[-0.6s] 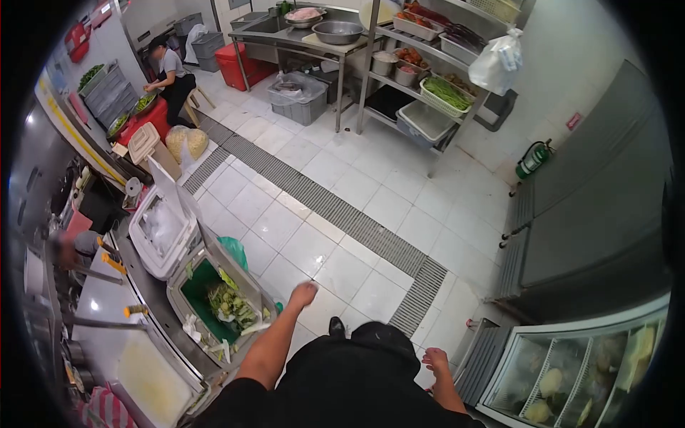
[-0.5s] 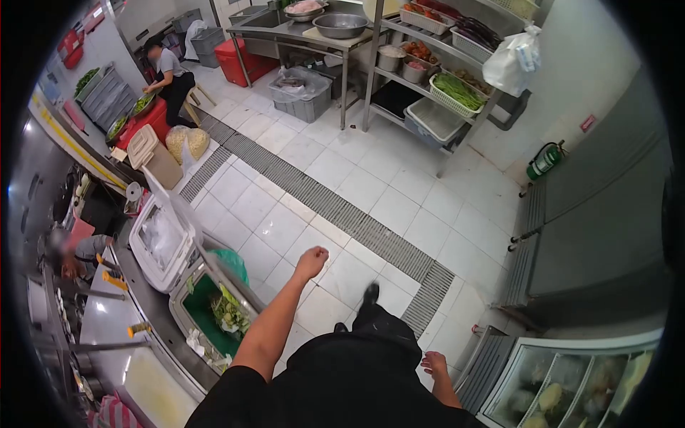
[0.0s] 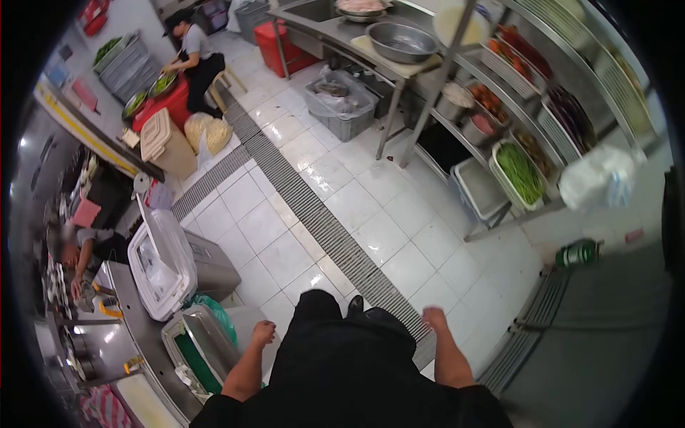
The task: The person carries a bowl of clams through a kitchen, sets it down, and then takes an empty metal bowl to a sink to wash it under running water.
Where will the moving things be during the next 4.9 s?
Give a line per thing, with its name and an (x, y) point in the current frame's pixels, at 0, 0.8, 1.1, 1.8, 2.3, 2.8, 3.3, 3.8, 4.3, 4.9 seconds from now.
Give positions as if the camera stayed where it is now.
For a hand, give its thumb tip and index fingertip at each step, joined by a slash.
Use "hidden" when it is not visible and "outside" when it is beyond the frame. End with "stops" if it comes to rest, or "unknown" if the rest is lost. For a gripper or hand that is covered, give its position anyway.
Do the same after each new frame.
large empty steel bowl: (402, 44) (402, 44) (398, 39) (317, 16) (309, 3) (321, 3) (331, 8) (322, 3) outside (330, 1)
left hand: (276, 327)/(278, 328) (267, 116)/(268, 121) (259, 125)/(259, 131) (254, 41)/(255, 45) outside outside (322, 5)/(324, 8) outside outside outside
right hand: (423, 313)/(423, 315) (409, 52)/(410, 66) (400, 50)/(399, 55) (323, 19)/(326, 22) (310, 8)/(313, 12) (313, 8)/(313, 10) (323, 14)/(324, 16) outside outside outside

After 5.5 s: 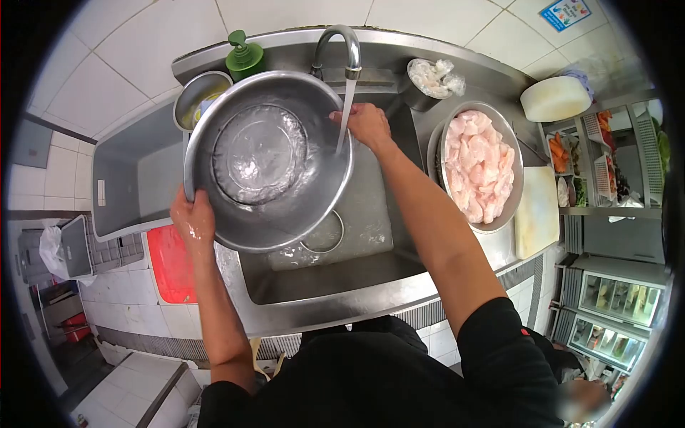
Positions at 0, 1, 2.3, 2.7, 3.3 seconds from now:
large empty steel bowl: (269, 160) (353, 176) (353, 229) (369, 232) (220, 253)
steel bowl of raw pink meat: (479, 166) (479, 166) (482, 170) (477, 179) (483, 182)
left hand: (204, 191)/(200, 181) (294, 72)/(294, 70) (275, 252)/(280, 223) (297, 266)/(302, 232) (165, 292)/(167, 289)
right hand: (338, 118)/(350, 118) (411, 194)/(398, 164) (481, 222)/(471, 226) (498, 231)/(500, 232) (506, 271)/(498, 276)

